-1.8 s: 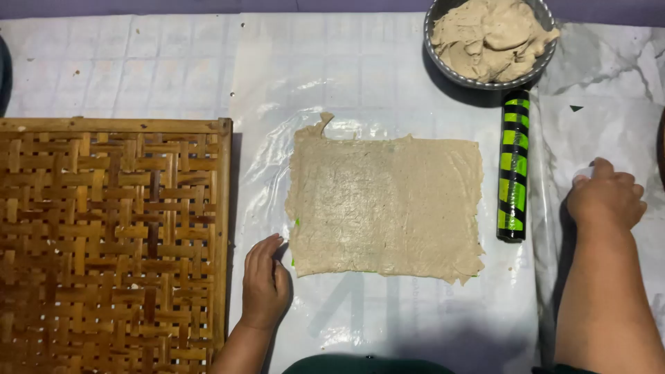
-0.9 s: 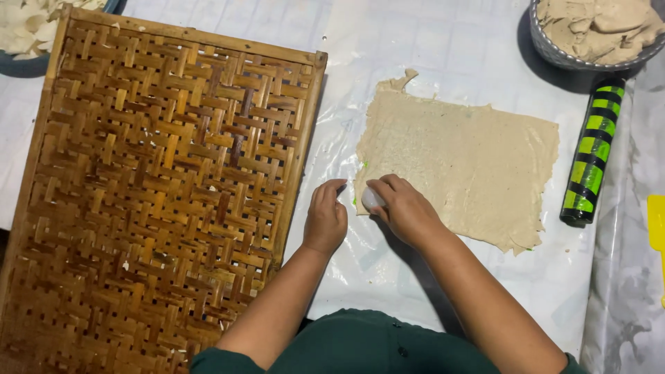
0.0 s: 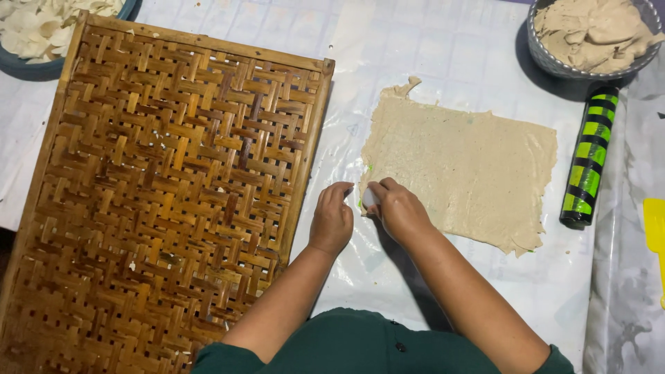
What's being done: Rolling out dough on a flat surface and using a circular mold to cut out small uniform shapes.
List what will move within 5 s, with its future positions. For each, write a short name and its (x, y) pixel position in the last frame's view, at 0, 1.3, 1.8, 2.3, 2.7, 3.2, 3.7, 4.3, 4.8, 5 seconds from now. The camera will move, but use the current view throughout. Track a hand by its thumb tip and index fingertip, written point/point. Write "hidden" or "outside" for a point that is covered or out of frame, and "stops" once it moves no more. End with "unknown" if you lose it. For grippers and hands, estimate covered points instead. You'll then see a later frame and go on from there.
small white round dough cutter: (371, 196) (412, 192) (399, 204) (399, 203) (400, 203) (434, 210) (427, 211) (427, 212) (470, 209) (463, 217)
left hand: (342, 205)/(349, 185) (363, 210)/(355, 187) (363, 211)/(355, 187) (363, 210)/(356, 188) (363, 210)/(356, 188) (364, 211)/(356, 188) (364, 211)/(357, 188) (363, 211)/(357, 187) (362, 208)/(357, 188) (360, 206)/(357, 187)
right hand: (372, 209)/(371, 185) (409, 203)/(413, 177) (397, 218)/(397, 191) (395, 215)/(400, 193) (397, 215)/(401, 192) (431, 220)/(434, 194) (423, 221)/(428, 197) (423, 224)/(428, 199) (465, 221)/(472, 194) (460, 228)/(466, 201)

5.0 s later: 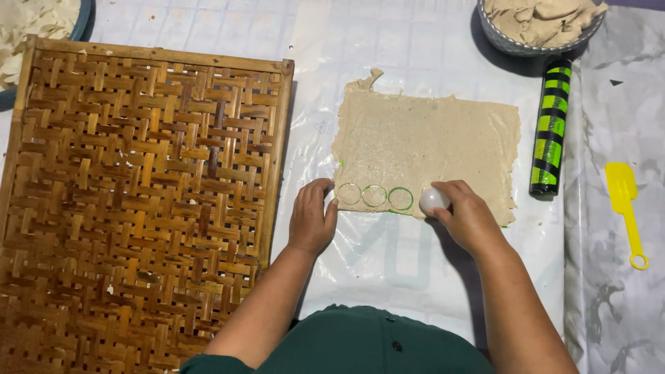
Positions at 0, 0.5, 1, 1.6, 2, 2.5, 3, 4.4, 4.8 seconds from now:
small white round dough cutter: (433, 201) (426, 202) (425, 201) (458, 203) (452, 204) (452, 204) (471, 199) (482, 205) (522, 181)
right hand: (431, 212)/(434, 185) (423, 212)/(428, 189) (423, 212)/(428, 188) (456, 213)/(461, 187) (448, 215)/(454, 191) (449, 215)/(456, 190) (467, 208)/(479, 185) (481, 214)/(490, 190) (518, 191)/(532, 165)

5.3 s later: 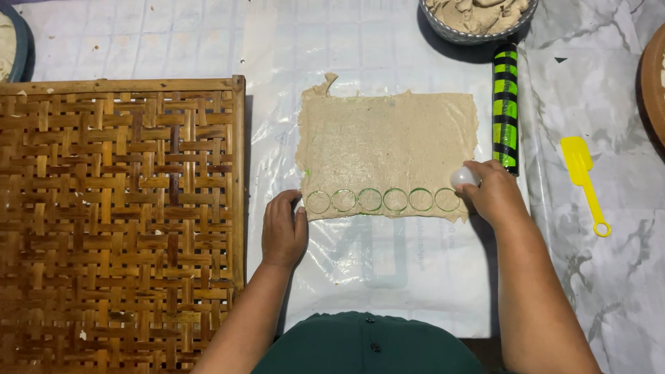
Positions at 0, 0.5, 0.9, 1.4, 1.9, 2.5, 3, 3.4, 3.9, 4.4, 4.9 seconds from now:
small white round dough cutter: (463, 179) (463, 178) (466, 173) (441, 179) (441, 177) (425, 180) (417, 178) (418, 180) (412, 175) (395, 179) (395, 178)
right hand: (460, 188)/(469, 163) (459, 189)/(470, 164) (460, 183)/(468, 158) (438, 190)/(443, 164) (437, 190)/(443, 164) (422, 190)/(424, 164) (415, 190)/(418, 166) (416, 191)/(419, 167) (410, 187)/(410, 161) (393, 190)/(392, 165) (394, 190)/(393, 166)

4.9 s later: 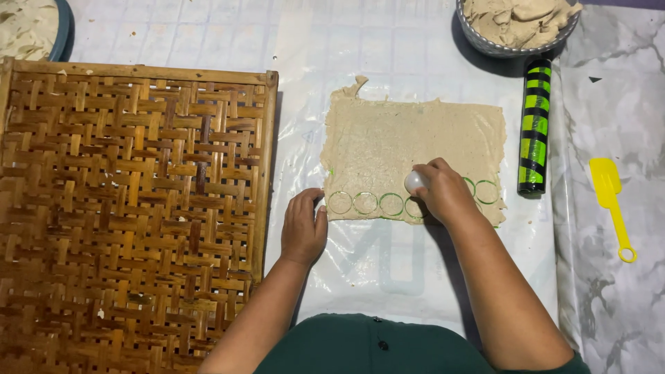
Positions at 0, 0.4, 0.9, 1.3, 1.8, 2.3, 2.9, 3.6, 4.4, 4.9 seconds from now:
small white round dough cutter: (417, 183) (416, 183) (395, 181) (391, 183) (393, 182) (373, 182) (368, 181) (348, 183) (346, 183) (343, 162)
right hand: (414, 194)/(415, 170) (414, 195)/(415, 170) (394, 193)/(392, 167) (391, 193)/(389, 169) (393, 193)/(390, 170) (372, 192)/(367, 169) (369, 192)/(364, 168) (351, 192)/(342, 169) (348, 192)/(340, 172) (347, 172)/(337, 149)

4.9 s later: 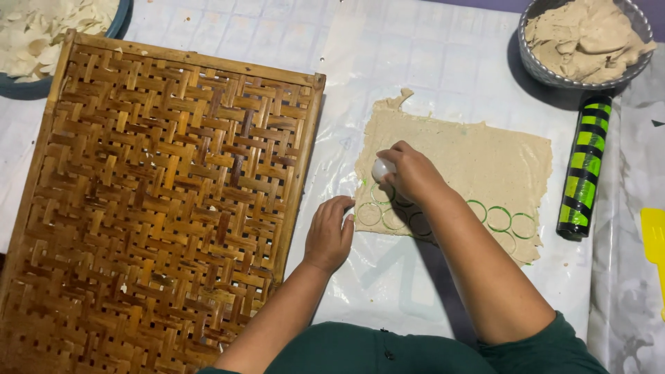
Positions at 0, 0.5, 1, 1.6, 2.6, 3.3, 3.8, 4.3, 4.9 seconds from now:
small white round dough cutter: (383, 169) (379, 168) (381, 169) (409, 170) (428, 167) (433, 173) (433, 173) (466, 180) (465, 180)
right hand: (386, 180)/(379, 155) (382, 181)/(375, 158) (382, 182)/(378, 157) (408, 180)/(405, 157) (428, 177)/(427, 150) (432, 184)/(432, 161) (432, 184)/(433, 161) (462, 192)/(466, 165) (461, 193)/(462, 167)

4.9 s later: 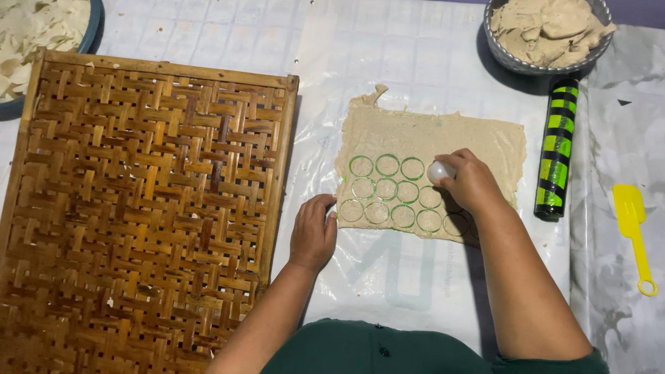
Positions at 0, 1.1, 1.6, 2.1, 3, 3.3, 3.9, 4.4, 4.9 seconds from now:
small white round dough cutter: (441, 172) (468, 180) (468, 181) (501, 174) (495, 184) (490, 172) (362, 146) stops
right hand: (437, 185)/(437, 160) (463, 191)/(466, 165) (466, 190)/(467, 166) (497, 184)/(508, 158) (490, 195)/(496, 170) (484, 181)/(491, 155) (363, 157)/(360, 133) (359, 156)/(358, 134) (363, 153)/(364, 129)

